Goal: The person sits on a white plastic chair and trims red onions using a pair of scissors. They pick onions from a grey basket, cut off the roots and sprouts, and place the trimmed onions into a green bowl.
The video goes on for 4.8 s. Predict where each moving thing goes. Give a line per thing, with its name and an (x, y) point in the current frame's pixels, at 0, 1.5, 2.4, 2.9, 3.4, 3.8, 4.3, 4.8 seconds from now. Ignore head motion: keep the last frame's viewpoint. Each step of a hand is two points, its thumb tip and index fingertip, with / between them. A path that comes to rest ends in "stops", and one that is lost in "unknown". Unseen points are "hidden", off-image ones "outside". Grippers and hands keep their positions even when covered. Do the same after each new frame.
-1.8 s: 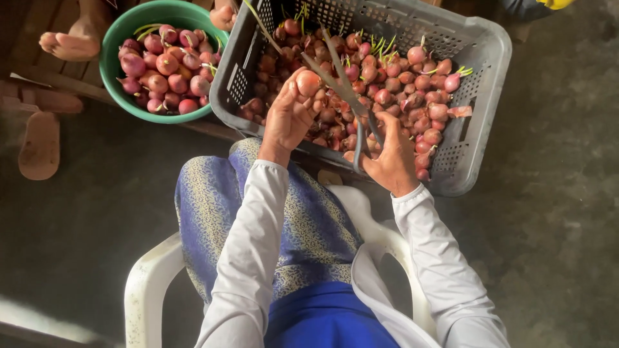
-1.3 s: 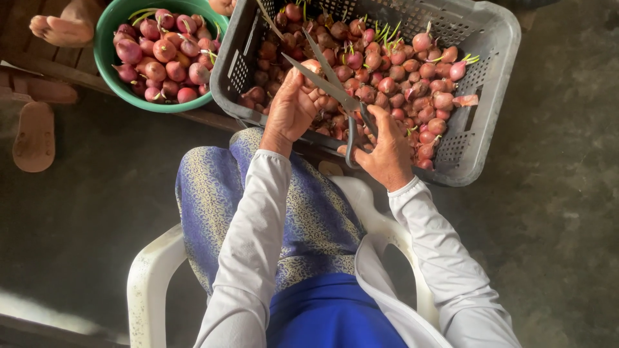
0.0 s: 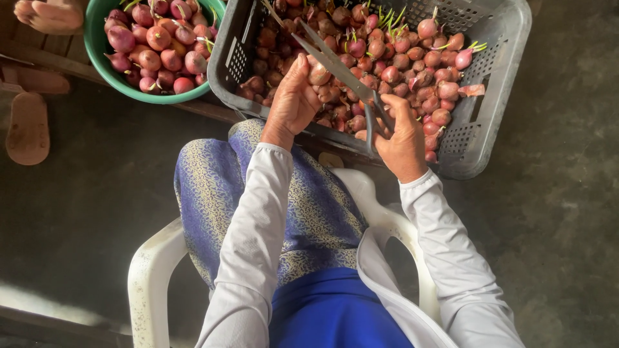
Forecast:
left hand: (303, 56)/(320, 63) (316, 76)/(315, 54) (311, 68)/(323, 52) (304, 60)/(327, 53) (302, 54)/(326, 72) (311, 53)/(335, 63) (315, 65)/(333, 57) (323, 76)/(326, 52)
right hand: (356, 134)/(381, 100) (345, 142)/(375, 87) (342, 142)/(372, 88) (338, 150)/(372, 93) (346, 144)/(370, 96) (354, 135)/(379, 102) (340, 148)/(377, 103) (346, 143)/(376, 104)

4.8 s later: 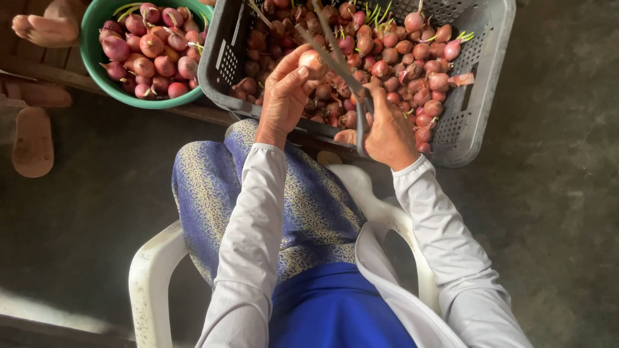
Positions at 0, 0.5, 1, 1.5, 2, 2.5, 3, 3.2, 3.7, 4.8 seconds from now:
left hand: (307, 70)/(309, 47) (307, 75)/(301, 47) (304, 72)/(299, 45) (307, 77)/(301, 46) (300, 67)/(298, 44) (303, 70)/(302, 46) (302, 72)/(302, 44) (303, 73)/(302, 47) (300, 72)/(299, 46) (291, 62)/(298, 40)
right hand: (334, 135)/(361, 95) (329, 139)/(363, 88) (330, 132)/(360, 90) (335, 135)/(361, 96) (332, 141)/(363, 93) (340, 131)/(362, 97) (332, 137)/(363, 88) (335, 129)/(359, 97) (337, 132)/(361, 92) (346, 124)/(371, 86)

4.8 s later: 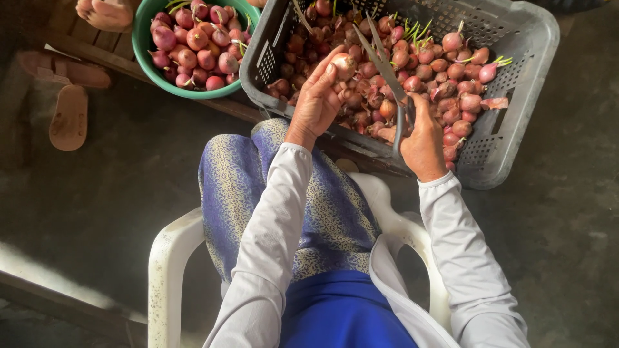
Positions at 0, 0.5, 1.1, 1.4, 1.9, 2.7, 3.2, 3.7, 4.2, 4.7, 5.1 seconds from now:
grey-handled metal scissors: (397, 90) (386, 96) (385, 99) (386, 101) (382, 101) (381, 102) (382, 106) (388, 102) stops
small red onion: (343, 67) (337, 68) (343, 72) (344, 73) (345, 74) (346, 78) (344, 81) (353, 76) stops
left hand: (333, 68)/(341, 48) (325, 64)/(342, 48) (335, 71)/(347, 52) (334, 70)/(346, 53) (334, 70)/(354, 65) (330, 58)/(357, 67) (334, 56)/(346, 77) (347, 72)/(355, 59) (344, 73)/(349, 57) (349, 78)/(349, 58) (347, 78)/(347, 58)
right hand: (377, 134)/(407, 99) (365, 145)/(400, 96) (369, 142)/(402, 92) (373, 138)/(397, 99) (359, 148)/(394, 96) (358, 155)/(389, 105) (368, 146)/(393, 104) (362, 153)/(399, 105) (373, 143)/(399, 113) (362, 154)/(400, 104) (367, 145)/(403, 95)

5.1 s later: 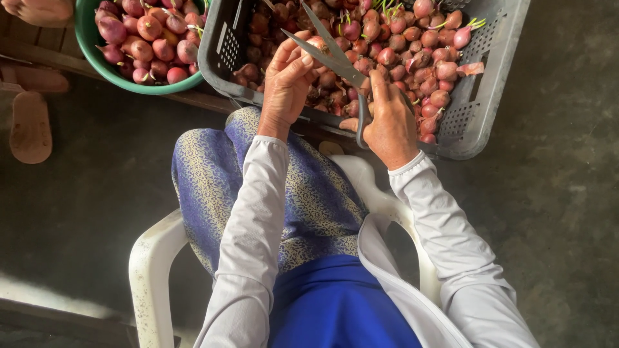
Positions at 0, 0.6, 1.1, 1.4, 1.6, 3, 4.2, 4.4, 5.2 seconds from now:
grey-handled metal scissors: (357, 78) (363, 78) (362, 79) (368, 76) (361, 78) (358, 92) (371, 73) (358, 81) (353, 78)
small red onion: (316, 52) (317, 53) (316, 54) (315, 50) (316, 51) (315, 68) (320, 55) (321, 55) (315, 49)
left hand: (310, 57)/(309, 35) (311, 59)/(308, 36) (313, 56)/(309, 34) (312, 55)/(306, 32) (312, 54)/(308, 34) (300, 41)/(311, 69) (303, 43)/(321, 42) (309, 49)/(319, 40) (307, 49)/(314, 32)
right hand: (342, 128)/(373, 71) (338, 132)/(370, 79) (352, 123)/(378, 68) (347, 128)/(376, 74) (342, 131)/(371, 79) (351, 135)/(367, 83) (347, 130)/(378, 76) (336, 137)/(369, 83) (335, 135)/(363, 85)

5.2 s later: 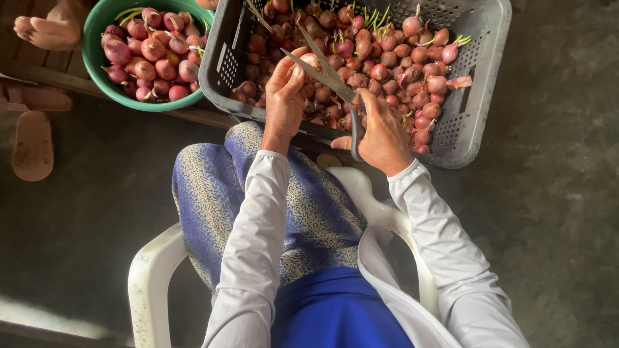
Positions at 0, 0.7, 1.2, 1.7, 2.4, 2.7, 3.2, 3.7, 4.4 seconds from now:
grey-handled metal scissors: (346, 93) (360, 87) (351, 95) (357, 93) (349, 96) (352, 97) (349, 98) (353, 109) (346, 101)
small red onion: (309, 67) (309, 68) (310, 71) (308, 71) (307, 73) (309, 72) (312, 80) (311, 94) (308, 88)
left hand: (301, 67)/(308, 51) (304, 72)/(303, 50) (305, 72)/(307, 52) (301, 68)/(306, 52) (297, 64)/(313, 61) (297, 64)/(312, 69) (296, 62)/(325, 72) (309, 72)/(301, 89) (302, 65)/(311, 80)
right hand: (330, 147)/(356, 99) (346, 130)/(370, 82) (338, 145)/(361, 94) (347, 134)/(366, 94) (338, 144)/(360, 90) (344, 138)/(362, 99) (336, 154)/(360, 95) (351, 158)/(361, 98) (341, 164)/(357, 93)

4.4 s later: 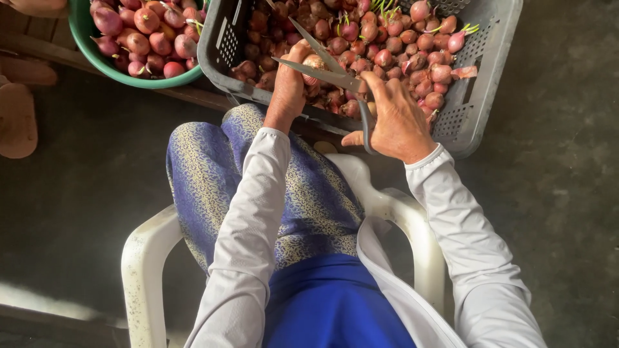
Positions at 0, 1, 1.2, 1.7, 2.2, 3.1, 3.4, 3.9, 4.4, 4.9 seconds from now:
grey-handled metal scissors: (352, 84) (353, 81) (352, 82) (370, 71) (356, 78) (387, 83) (401, 93) stops
small red onion: (313, 69) (309, 61) (308, 60) (317, 54) (314, 53) (314, 46) (340, 40) (333, 43) (337, 35) (334, 34)
left hand: (308, 43)/(317, 60) (297, 38)/(319, 52) (295, 41)/(316, 47) (304, 41)/(318, 40) (301, 44)/(312, 39) (296, 39)/(314, 30) (325, 38)/(324, 36) (323, 38)/(325, 33) (318, 38)/(321, 33) (324, 42)/(319, 29)
right hand: (344, 149)/(364, 76) (339, 145)/(364, 84) (342, 139)/(366, 73) (352, 118)/(373, 69) (338, 133)/(366, 78) (396, 102)/(395, 86) (319, 51)/(335, 26) (349, 26)/(331, 29) (355, 25)/(335, 27) (347, 28)/(338, 38)

